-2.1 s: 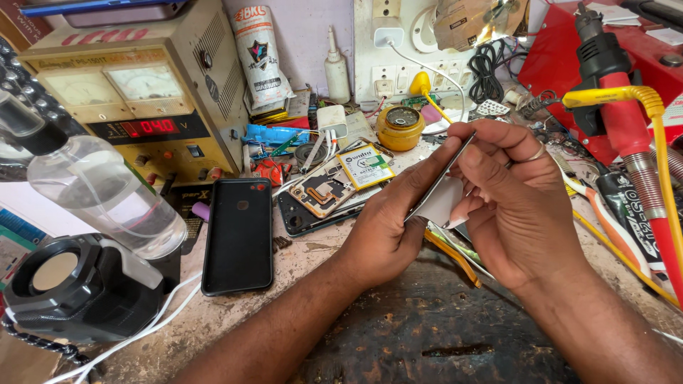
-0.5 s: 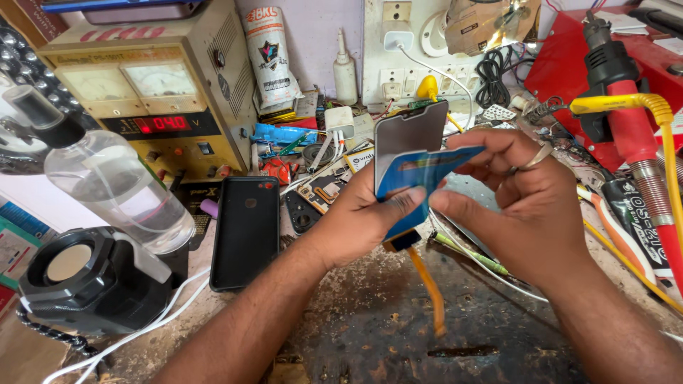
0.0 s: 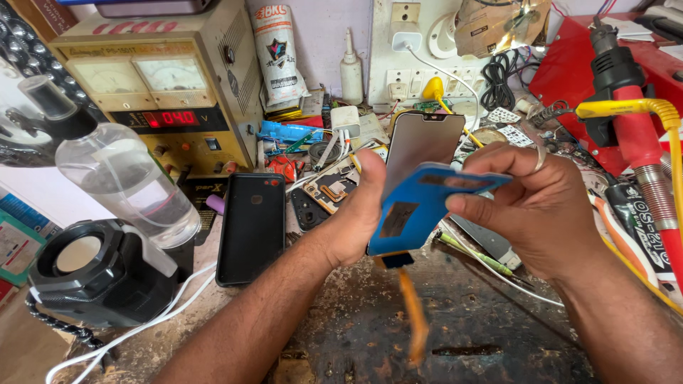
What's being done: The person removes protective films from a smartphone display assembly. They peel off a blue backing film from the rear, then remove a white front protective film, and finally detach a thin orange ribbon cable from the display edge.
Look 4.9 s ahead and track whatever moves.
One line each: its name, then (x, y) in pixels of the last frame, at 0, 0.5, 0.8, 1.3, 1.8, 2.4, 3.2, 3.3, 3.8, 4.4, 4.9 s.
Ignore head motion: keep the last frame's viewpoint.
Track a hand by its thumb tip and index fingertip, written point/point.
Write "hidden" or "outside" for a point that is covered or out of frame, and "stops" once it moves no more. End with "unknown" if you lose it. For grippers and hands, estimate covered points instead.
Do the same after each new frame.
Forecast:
smartphone display panel: (416, 165) (399, 157) (386, 154) (382, 148) (384, 153) (425, 117) (415, 126) (424, 133) (459, 163) (466, 171) (467, 171)
blue-backed white film sheets: (427, 205) (447, 226) (443, 242) (442, 250) (447, 275) (432, 267) (423, 247) (428, 257) (450, 297) (458, 304) (468, 305)
left hand: (365, 154)/(443, 174) (352, 135)/(429, 164) (334, 129)/(415, 145) (325, 125)/(408, 133) (336, 120)/(412, 134) (347, 127)/(427, 144) (348, 130)/(419, 153) (358, 137)/(428, 158) (395, 158)/(459, 189) (403, 167)/(462, 191) (410, 171)/(463, 194)
right hand: (453, 202)/(462, 176) (446, 250)/(435, 192) (436, 261)/(420, 226) (428, 262)/(402, 225) (415, 257)/(420, 239) (415, 242)/(418, 221) (463, 184)/(453, 162) (476, 161)/(498, 113) (524, 131)/(519, 109) (534, 130)/(524, 117) (534, 129)/(526, 118)

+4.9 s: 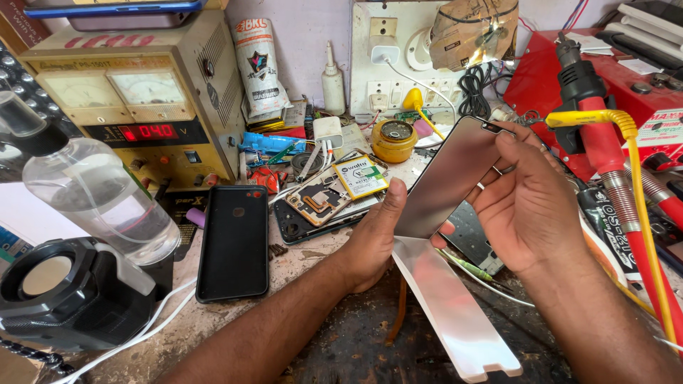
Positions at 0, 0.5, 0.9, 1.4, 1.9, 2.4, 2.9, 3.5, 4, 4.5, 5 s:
smartphone display panel: (448, 179) (447, 177) (389, 136) (430, 174) (396, 136) (340, 100) (398, 137) (402, 156) (405, 160) (411, 159) (418, 163)
blue-backed white film sheets: (452, 311) (439, 312) (376, 281) (390, 306) (372, 283) (340, 249) (375, 277) (383, 282) (392, 296) (405, 296) (420, 301)
small metal razor blade: hidden hidden hidden hidden hidden hidden hidden (479, 122) (467, 113) (472, 113) (477, 114)
left hand: (393, 180)/(445, 202) (386, 177)/(440, 199) (326, 144)/(398, 168) (367, 170)/(430, 199) (333, 142)/(401, 168) (275, 113)/(355, 134) (335, 143)/(398, 167) (343, 157)/(405, 179) (348, 164)/(411, 185) (351, 166)/(415, 185) (359, 171)/(418, 189)
right hand: (509, 138)/(501, 128) (500, 143)/(492, 123) (504, 137)/(492, 139) (474, 152)/(479, 118) (531, 121)/(521, 119) (467, 167)/(472, 160) (410, 166)/(421, 152) (464, 128)/(469, 118) (480, 119)/(482, 108) (477, 123)/(484, 118) (485, 122)/(489, 117)

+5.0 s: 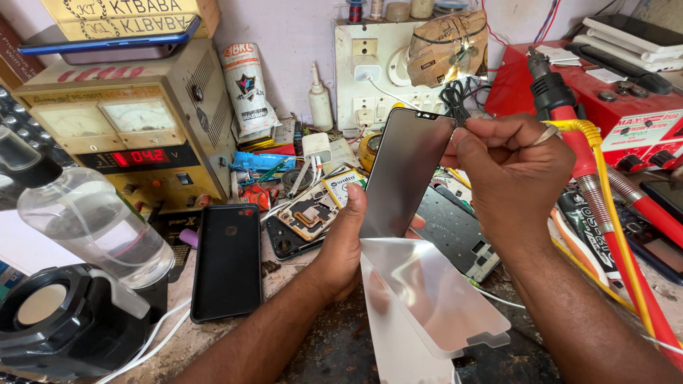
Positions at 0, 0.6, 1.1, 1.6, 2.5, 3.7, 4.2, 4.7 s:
blue-backed white film sheets: (414, 309) (416, 308) (427, 309) (431, 308) (407, 309) (428, 313) (404, 310) (399, 309)
left hand: (349, 184)/(408, 199) (354, 189)/(407, 200) (362, 190)/(410, 213) (371, 196)/(415, 217) (353, 178)/(407, 201) (369, 191)/(414, 208) (353, 178)/(409, 204) (348, 176)/(408, 198)

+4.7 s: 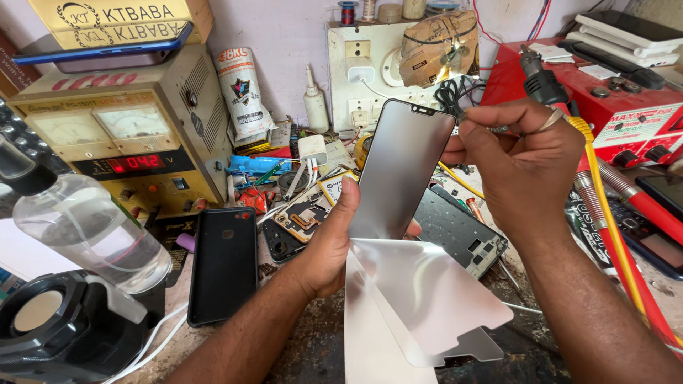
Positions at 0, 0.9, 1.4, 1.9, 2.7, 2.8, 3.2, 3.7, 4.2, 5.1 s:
smartphone display panel: (400, 171) (399, 173) (397, 177) (395, 174) (394, 174) (395, 175) (378, 162) (390, 168) (394, 172) (363, 158)
blue-backed white film sheets: (397, 309) (396, 310) (381, 313) (379, 310) (391, 309) (397, 310) (389, 301) (404, 305) (411, 307) (342, 303)
small metal razor blade: (460, 119) (457, 121) (459, 131) (455, 129) (447, 129) (441, 126) (434, 182) (428, 230) stops
left hand: (344, 178)/(405, 199) (346, 180)/(402, 202) (343, 179)/(404, 206) (339, 177)/(400, 202) (342, 180)/(400, 203) (346, 181)/(403, 204) (324, 173)/(387, 189) (338, 179)/(394, 196) (344, 182)/(398, 199) (308, 162)/(374, 187)
right hand: (467, 122)/(469, 117) (468, 127)/(468, 117) (472, 127)/(467, 117) (469, 132)/(466, 122) (460, 137)/(458, 126) (451, 141)/(452, 128) (431, 176)/(438, 175) (446, 136)/(450, 108) (435, 139)/(442, 117) (431, 215)/(432, 199)

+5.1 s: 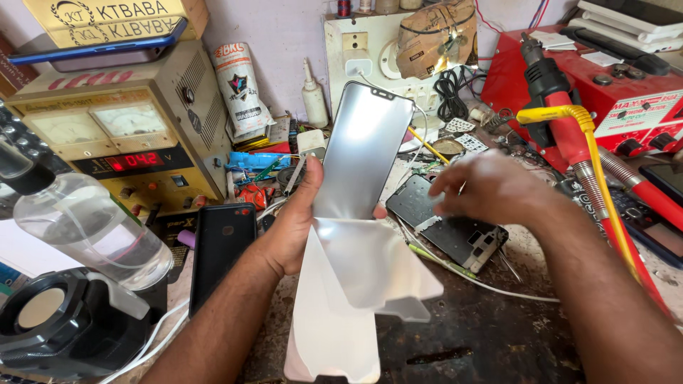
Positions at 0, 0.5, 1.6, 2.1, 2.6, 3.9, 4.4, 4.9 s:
smartphone display panel: (362, 151) (366, 157) (382, 162) (382, 165) (384, 167) (351, 131) stops
blue-backed white film sheets: (344, 297) (353, 298) (369, 299) (373, 301) (387, 299) (359, 273) (358, 275) (343, 274)
small metal razor blade: (428, 223) hidden (439, 113) (436, 122) (442, 126) hidden hidden hidden
left hand: (306, 157)/(374, 181) (312, 162)/(376, 185) (331, 167)/(389, 190) (331, 166)/(388, 190) (338, 174)/(387, 193) (297, 159)/(366, 184) (326, 170)/(363, 181) (316, 176)/(363, 191)
right hand: (432, 208)/(433, 192) (425, 205)/(420, 203) (454, 120)/(451, 109) (447, 124)/(444, 115) (435, 139)/(442, 123) (377, 232)/(383, 227) (425, 195)/(417, 187) (390, 213)/(392, 176)

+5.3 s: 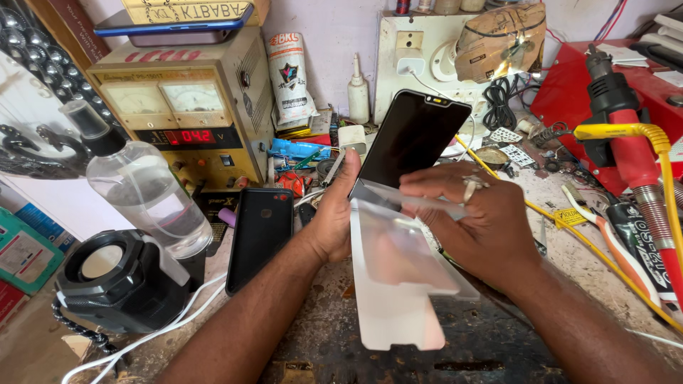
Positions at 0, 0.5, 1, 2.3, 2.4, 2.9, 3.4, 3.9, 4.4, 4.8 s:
smartphone display panel: (411, 144) (383, 127) (376, 122) (454, 130) (467, 120) (462, 124) (466, 123) (452, 125) (447, 123) (443, 128)
blue-backed white film sheets: (397, 267) (389, 262) (385, 267) (399, 278) (389, 257) (396, 258) (396, 254) (376, 250) stops
left hand: (345, 152)/(406, 191) (328, 139)/(398, 156) (321, 141)/(392, 161) (413, 204)/(420, 176) (411, 204)/(421, 171) (411, 212)/(410, 153) (413, 211)/(399, 150) (396, 208)/(402, 161) (392, 207)/(396, 162) (393, 210)/(404, 165)
right hand: (417, 213)/(409, 192) (400, 262)/(389, 233) (403, 271)/(387, 255) (477, 144)/(473, 155) (490, 137)/(483, 151) (485, 138)/(480, 147) (498, 133)/(493, 141) (481, 138)/(473, 151) (484, 139)/(472, 155) (477, 141)/(469, 154)

